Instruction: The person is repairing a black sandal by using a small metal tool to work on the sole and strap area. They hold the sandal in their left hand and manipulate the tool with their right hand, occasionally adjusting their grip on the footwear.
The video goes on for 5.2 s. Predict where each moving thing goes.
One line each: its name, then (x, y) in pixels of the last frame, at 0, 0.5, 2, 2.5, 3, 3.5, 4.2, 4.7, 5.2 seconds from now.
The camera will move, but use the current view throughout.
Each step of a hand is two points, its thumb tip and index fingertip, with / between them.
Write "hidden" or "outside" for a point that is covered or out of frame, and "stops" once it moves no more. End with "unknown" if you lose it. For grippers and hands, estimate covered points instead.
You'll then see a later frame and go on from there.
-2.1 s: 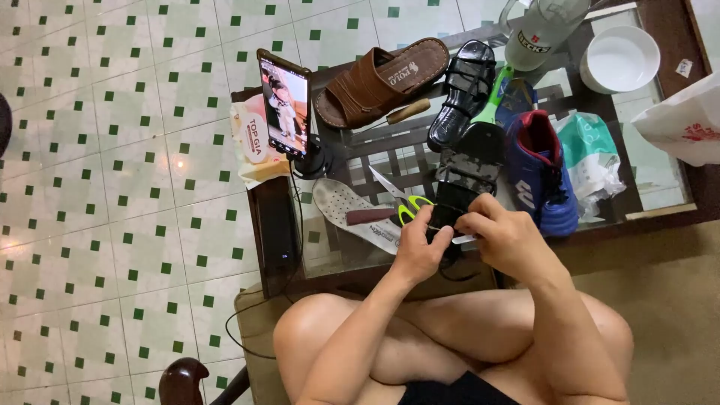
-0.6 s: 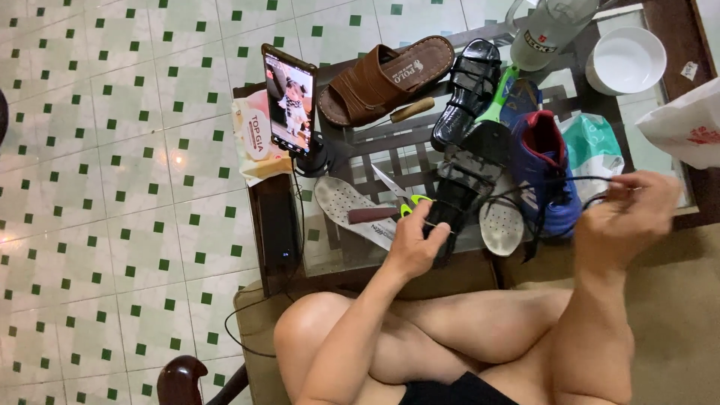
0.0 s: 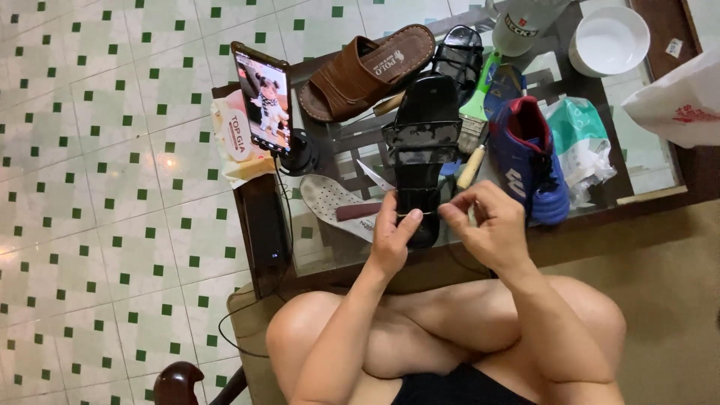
black sandal with worn straps: (424, 158) (424, 156) (437, 159) (457, 165) (460, 157) (442, 163) (444, 163) (454, 168) (459, 168)
metal tweezers: hidden (485, 196) hidden (484, 193) (487, 195) (465, 202) (468, 203) (479, 199) (484, 199)
left hand: (418, 211)/(419, 192) (426, 212)/(423, 202) (442, 234)/(423, 185) (311, 146)/(272, 137) (446, 218)/(410, 170) (450, 231)/(429, 210) (452, 240)/(429, 205) (308, 147)/(266, 132) (412, 198)/(390, 159)
right hand: (442, 204)/(450, 209) (450, 191)/(455, 202) (436, 205)/(430, 199) (451, 196)/(451, 200) (456, 201)/(455, 202) (441, 207)/(436, 209) (444, 212)/(436, 211) (458, 200)/(451, 205) (459, 199)/(453, 204)

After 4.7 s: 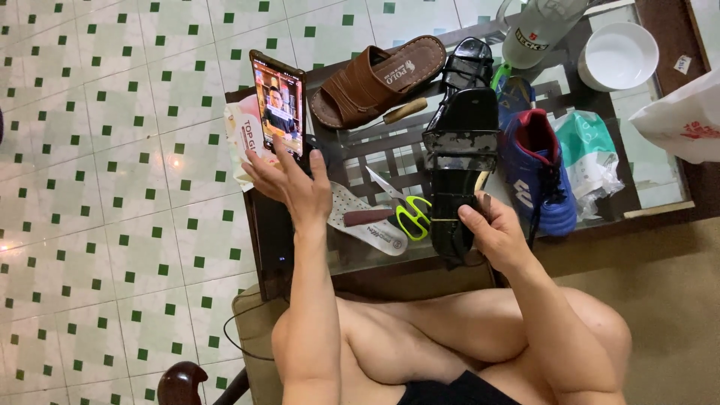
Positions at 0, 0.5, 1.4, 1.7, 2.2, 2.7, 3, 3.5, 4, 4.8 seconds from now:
black sandal with worn straps: (462, 174) (467, 174) (454, 174) (451, 175) (446, 174) (445, 177) (443, 173) (405, 155) (410, 158) (460, 165)
metal tweezers: (486, 205) (492, 205) (479, 214) (491, 208) (482, 217) (474, 221) hidden hidden hidden (491, 217)
left hand: (318, 150)/(277, 134) (421, 202)/(400, 163) (446, 237)/(437, 197) (445, 238)/(440, 199) (441, 228)/(438, 201) (447, 235)/(438, 203) (451, 236)/(436, 203) (434, 213)/(415, 192) (439, 219)/(416, 191) (464, 235)/(452, 202)
right hand: (466, 206)/(458, 210) (466, 205)/(460, 209) (463, 212)/(452, 216) (478, 208)/(461, 211) (460, 231)/(450, 226) (467, 223)/(446, 225) (462, 223)/(447, 216) (453, 230)/(452, 238) (458, 236)/(466, 252) (462, 224)/(455, 226)

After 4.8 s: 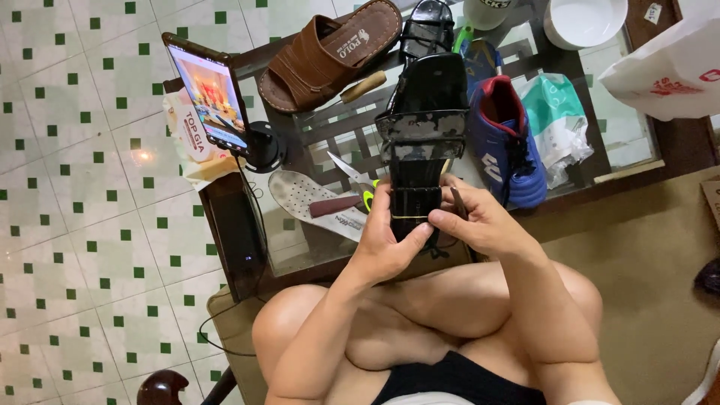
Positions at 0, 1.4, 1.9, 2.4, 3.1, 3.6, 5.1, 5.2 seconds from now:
black sandal with worn straps: (423, 149) (428, 146) (424, 148) (401, 153) (401, 156) (405, 152) (381, 152) (382, 152)
metal tweezers: (459, 204) (478, 184) (458, 197) (451, 198) (453, 201) (463, 201) (470, 242) (467, 244)
left hand: (432, 225)/(416, 190) (427, 241)/(430, 196) (408, 201)/(406, 203) (422, 219)/(398, 226) (408, 229)/(398, 228) (414, 208)/(403, 232) (403, 215)/(397, 218) (403, 216)/(397, 217)
right hand: (429, 213)/(422, 216) (445, 194)/(440, 203) (425, 209)/(425, 212) (423, 210)/(423, 219) (423, 213)/(426, 221) (429, 211)/(432, 219) (470, 252)/(447, 234) (466, 252)/(443, 234)

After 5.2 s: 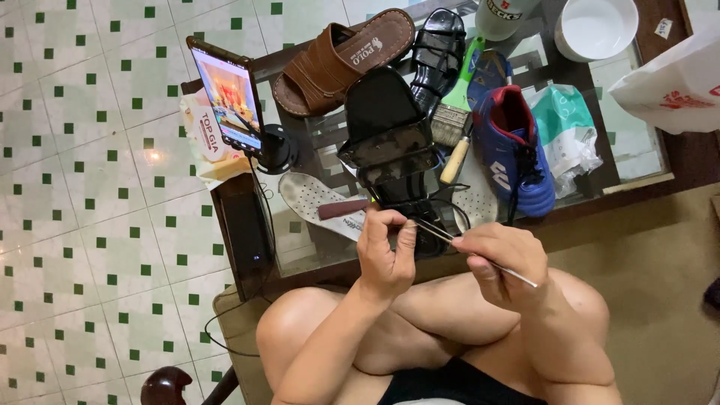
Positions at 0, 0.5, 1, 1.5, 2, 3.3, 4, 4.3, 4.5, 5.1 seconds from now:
black sandal with worn straps: (391, 158) (389, 158) (389, 185) (373, 177) (364, 177) (384, 185) (400, 193) (401, 195) (403, 197) (398, 191)
metal tweezers: (475, 251) (468, 248) (462, 259) (469, 247) (466, 232) (441, 268) (434, 279) (432, 280) (431, 280) (433, 268)
black shoelace: (452, 202) (450, 203) (444, 211) (436, 206) (433, 205) (432, 229) hidden hidden hidden hidden
left hand: (411, 222)/(405, 223) (410, 225)/(372, 197) (392, 245)/(429, 201) (382, 235)/(399, 193) (384, 238)/(392, 194) (385, 233)/(396, 192) (382, 233)/(407, 204) (382, 233)/(407, 205) (383, 233)/(408, 205) (391, 233)/(409, 201)
right hand: (474, 259)/(451, 241) (462, 257)/(444, 240) (463, 273)/(439, 256) (476, 249)/(452, 244) (478, 226)/(452, 227) (432, 288)/(418, 267) (428, 283)/(416, 269) (428, 277)/(415, 267) (427, 275)/(416, 267) (430, 278)/(422, 267)

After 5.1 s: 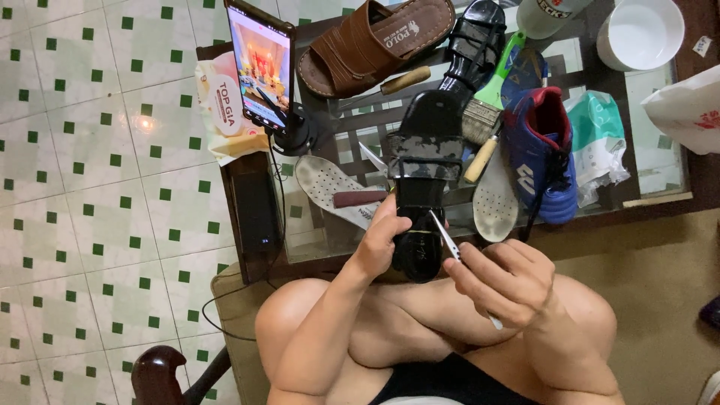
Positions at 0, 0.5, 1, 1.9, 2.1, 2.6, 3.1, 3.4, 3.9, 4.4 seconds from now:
black sandal with worn straps: (424, 182) (402, 167) (396, 164) (405, 167) (416, 167) (397, 167) (396, 166) (401, 168) (425, 171) (398, 167)
metal tweezers: (464, 267) (497, 253) (484, 235) (487, 226) (506, 208) (524, 226) (488, 235) (492, 232) (558, 190) (490, 233)
black shoelace: hidden hidden hidden hidden hidden hidden hidden hidden (477, 177) (414, 248)
left hand: (413, 226)/(435, 194) (404, 227)/(415, 178) (403, 225)/(416, 182) (412, 231)/(419, 185) (419, 239)/(428, 188) (411, 233)/(426, 181) (412, 234)/(422, 179) (417, 234)/(431, 179) (413, 240)/(446, 188) (402, 229)/(427, 176)
right hand: (461, 277)/(451, 265) (504, 274)/(480, 247) (514, 240)/(471, 226) (502, 226)/(482, 223) (529, 208)/(509, 202) (546, 230)/(519, 224) (505, 241)/(471, 232) (507, 230)/(477, 227) (578, 194)/(558, 180) (507, 239)/(476, 227)

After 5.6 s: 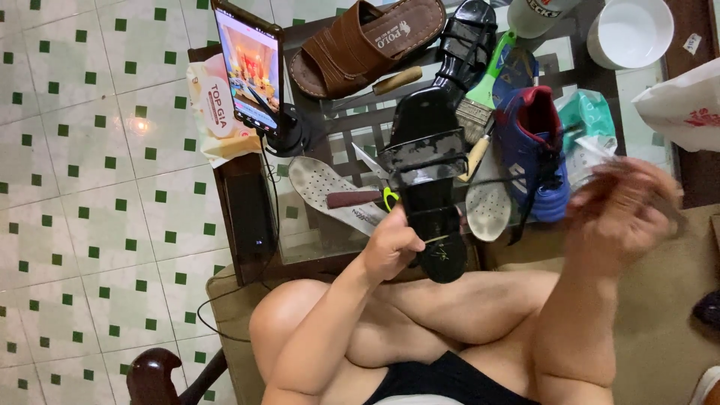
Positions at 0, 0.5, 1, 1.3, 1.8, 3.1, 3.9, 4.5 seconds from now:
black sandal with worn straps: (430, 182) (401, 168) (395, 168) (395, 168) (397, 170) (389, 167) (388, 166) (396, 170)
metal tweezers: (630, 180) (506, 234) (490, 243) (497, 244) (489, 235) (486, 241) (477, 252) (485, 254)
black shoelace: hidden (443, 166) (442, 162) (441, 162) (447, 160) (444, 188) (438, 186) (449, 196)
left hand: (415, 248)/(451, 203) (410, 230)/(416, 177) (408, 230)/(413, 181) (407, 232)/(412, 180) (411, 231)/(415, 181) (407, 230)/(409, 173) (416, 231)/(422, 192) (394, 237)/(421, 185)
right hand: (640, 178)/(628, 167) (514, 236)/(490, 227) (503, 247)/(473, 236) (514, 250)/(482, 238) (501, 236)/(472, 232) (499, 247)/(469, 234) (487, 263)/(457, 241) (485, 268)/(476, 254)

